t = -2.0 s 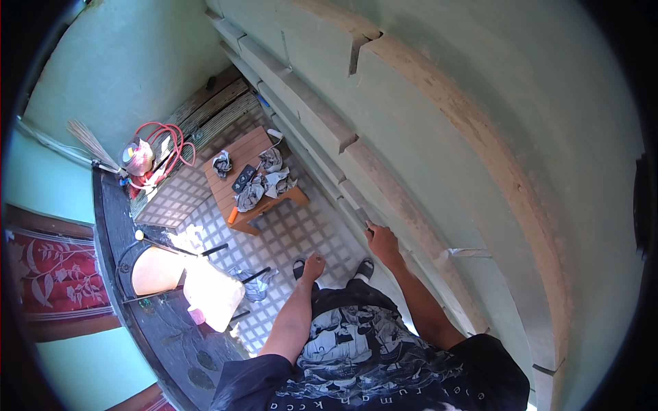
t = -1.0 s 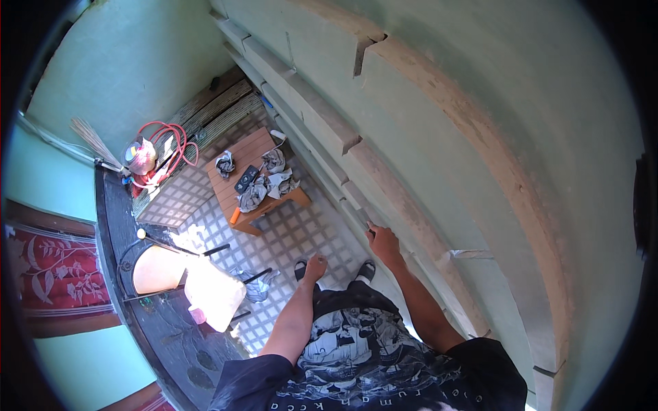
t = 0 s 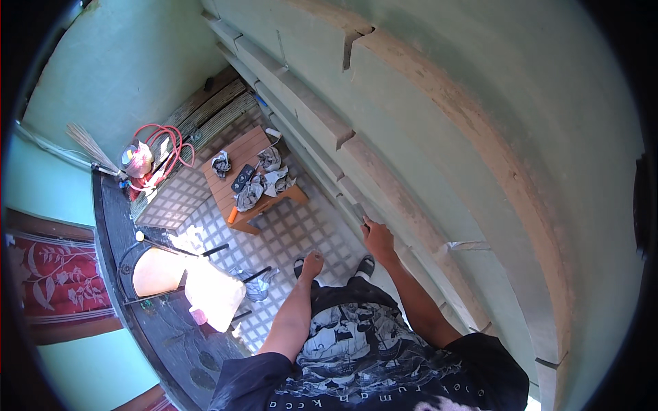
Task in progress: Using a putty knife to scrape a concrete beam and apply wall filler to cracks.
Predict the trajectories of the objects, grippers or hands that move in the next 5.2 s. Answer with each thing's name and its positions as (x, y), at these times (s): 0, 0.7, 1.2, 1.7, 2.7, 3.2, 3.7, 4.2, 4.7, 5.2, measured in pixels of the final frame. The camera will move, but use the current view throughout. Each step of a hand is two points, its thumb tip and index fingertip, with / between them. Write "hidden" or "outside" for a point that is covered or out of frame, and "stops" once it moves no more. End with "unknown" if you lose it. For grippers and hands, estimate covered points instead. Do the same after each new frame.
putty knife with black and yellow handle: (365, 219) (376, 228) (379, 228) (377, 227) (371, 218) (372, 225) (374, 222) (372, 220) stops
right hand: (363, 229)/(366, 219) (373, 235)/(376, 226) (375, 237)/(378, 227) (374, 238)/(377, 228) (368, 229)/(370, 219) (369, 233)/(373, 223) (372, 230)/(375, 219) (370, 227)/(372, 217) stops

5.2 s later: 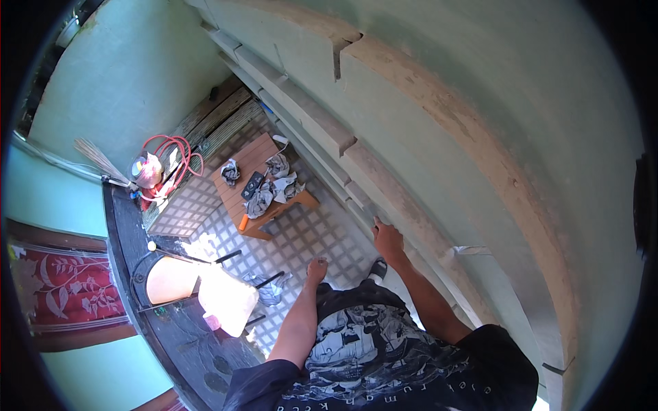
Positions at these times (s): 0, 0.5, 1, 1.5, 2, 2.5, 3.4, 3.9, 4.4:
putty knife with black and yellow handle: (375, 221) (380, 220) (380, 222) (378, 219) (375, 217) (399, 275) (338, 371) (370, 306) (372, 247)
left hand: (325, 261)/(324, 259) (328, 264)/(326, 261) (328, 262)/(326, 261) (325, 267)/(323, 265) (331, 257)/(327, 249) (360, 220)/(359, 197) (350, 218)/(370, 201) (342, 211)/(352, 183) (338, 217)/(337, 201)
right hand: (373, 230)/(377, 219) (375, 228)/(378, 218) (376, 231)/(380, 220) (373, 228)/(376, 217) (373, 225)/(378, 215) (394, 281)/(400, 270) (335, 364)/(333, 367) (360, 310)/(375, 303) (364, 250)/(373, 247)

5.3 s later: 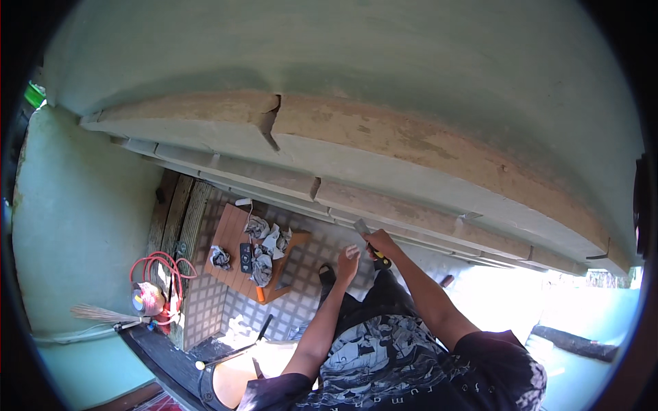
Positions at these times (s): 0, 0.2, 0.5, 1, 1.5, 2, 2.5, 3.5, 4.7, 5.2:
putty knife with black and yellow handle: (370, 241) (374, 242) (375, 241) (379, 238) (377, 238) (373, 239) (372, 237) (381, 230) stops
left hand: (358, 253)/(355, 244) (369, 257)/(371, 252) (340, 231)/(336, 225) (353, 246)/(352, 238) (345, 246)/(344, 239) (341, 241)/(341, 232) (335, 246)/(337, 237) (386, 243)/(389, 226) (398, 235)/(392, 230) (395, 237)/(391, 232)
right hand: (363, 234)/(368, 247) (364, 234)/(368, 247) (365, 231)/(369, 245) (366, 226)/(371, 239) (366, 225)/(369, 239) (363, 223)/(366, 237) (364, 222)/(366, 236) (398, 222)/(390, 227) (388, 245)/(388, 240) (391, 260)/(391, 249)

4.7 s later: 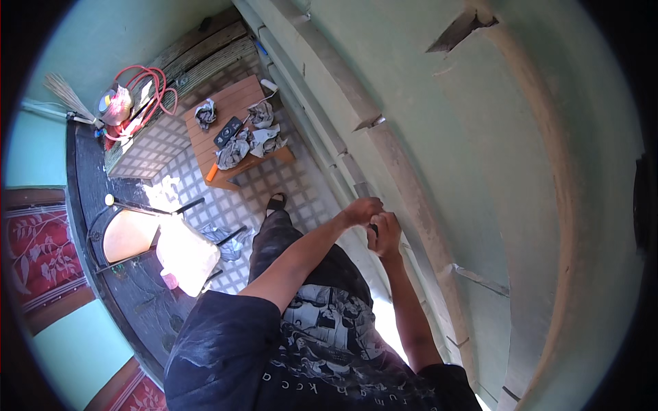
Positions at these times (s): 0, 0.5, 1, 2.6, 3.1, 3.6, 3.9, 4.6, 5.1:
right hand: (368, 228)/(372, 223) (359, 242)/(367, 234) (361, 247)/(370, 235) (359, 251)/(370, 245) (360, 252)/(373, 245) (357, 229)/(368, 224) (364, 246)/(376, 237) (358, 241)/(372, 231) (362, 230)/(373, 224)

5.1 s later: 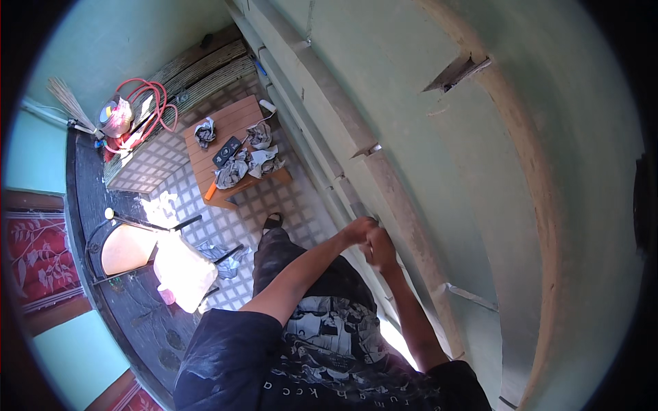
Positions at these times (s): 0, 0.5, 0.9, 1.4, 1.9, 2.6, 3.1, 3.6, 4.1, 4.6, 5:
right hand: (358, 252)/(369, 245) (353, 260)/(366, 250) (354, 255)/(367, 248) (352, 259)/(364, 253) (357, 271)/(369, 263) (348, 252)/(360, 247) (352, 250)/(363, 247) (356, 262)/(369, 255) (348, 243)/(361, 238) (348, 256)/(359, 252) (350, 251)/(362, 246)

